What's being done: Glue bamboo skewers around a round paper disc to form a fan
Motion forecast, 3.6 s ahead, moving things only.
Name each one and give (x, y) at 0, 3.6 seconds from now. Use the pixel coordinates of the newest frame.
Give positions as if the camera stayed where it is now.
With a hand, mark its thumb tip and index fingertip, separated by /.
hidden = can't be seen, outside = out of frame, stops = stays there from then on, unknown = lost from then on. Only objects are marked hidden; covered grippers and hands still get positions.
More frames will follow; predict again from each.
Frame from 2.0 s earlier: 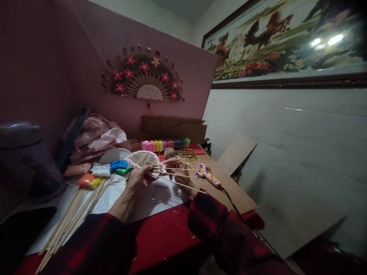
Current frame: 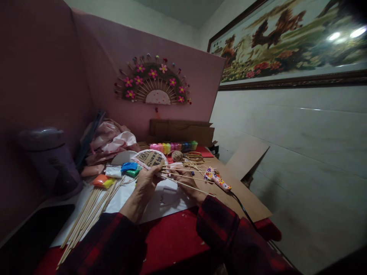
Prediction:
right hand: (170, 170)/(167, 172) (180, 162)/(181, 162)

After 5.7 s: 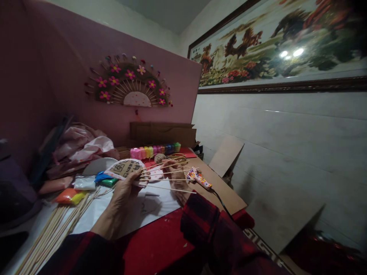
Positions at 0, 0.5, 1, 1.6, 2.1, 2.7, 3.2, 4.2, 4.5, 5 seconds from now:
paper fan base with bamboo skewers: (136, 170) (137, 170) (135, 170) (131, 169) (124, 169) (125, 169) (128, 169) (136, 169) stops
floral hot glue gun: (198, 178) (198, 178) (198, 178) (198, 178) (198, 178) (197, 179) (190, 177) (163, 170) stops
left hand: (140, 172)/(138, 167) (141, 172)/(138, 167) (139, 172)/(136, 166) (135, 170)/(131, 165) (130, 169)/(126, 167) (131, 168)/(126, 165) (136, 168)/(131, 167) (145, 171)/(141, 168) stops

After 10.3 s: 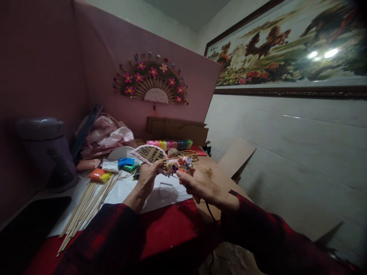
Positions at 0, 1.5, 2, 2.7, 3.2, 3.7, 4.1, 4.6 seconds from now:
floral hot glue gun: (181, 166) (179, 168) (179, 168) (180, 167) (213, 153) (213, 176) (209, 174) (214, 176)
left hand: (164, 160)/(160, 158) (163, 159)/(159, 157) (163, 160)/(159, 158) (163, 160)/(159, 158) (159, 158)/(155, 156) (156, 157)/(150, 154) (158, 158)/(155, 154) (158, 159)/(155, 156)
right hand: (177, 172)/(182, 183) (174, 175)/(182, 187) (175, 173)/(182, 185) (176, 172)/(181, 185) (210, 153)/(206, 160) (214, 177)/(214, 174) (208, 170)/(205, 168) (172, 157)/(170, 151)

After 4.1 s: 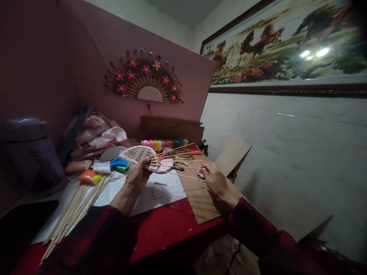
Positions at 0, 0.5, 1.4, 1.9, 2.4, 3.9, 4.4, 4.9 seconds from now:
left hand: (151, 159)/(147, 154) (151, 159)/(147, 156) (154, 162)/(153, 158) stops
right hand: (202, 169)/(200, 167) (164, 157)/(163, 151) unknown

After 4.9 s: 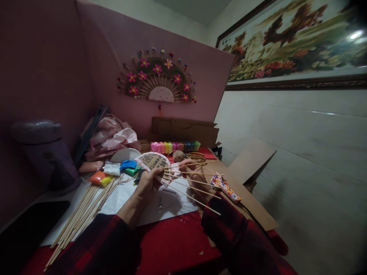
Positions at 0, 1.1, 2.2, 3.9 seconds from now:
right hand: (181, 163)/(179, 166) (185, 161)/(182, 157) unknown

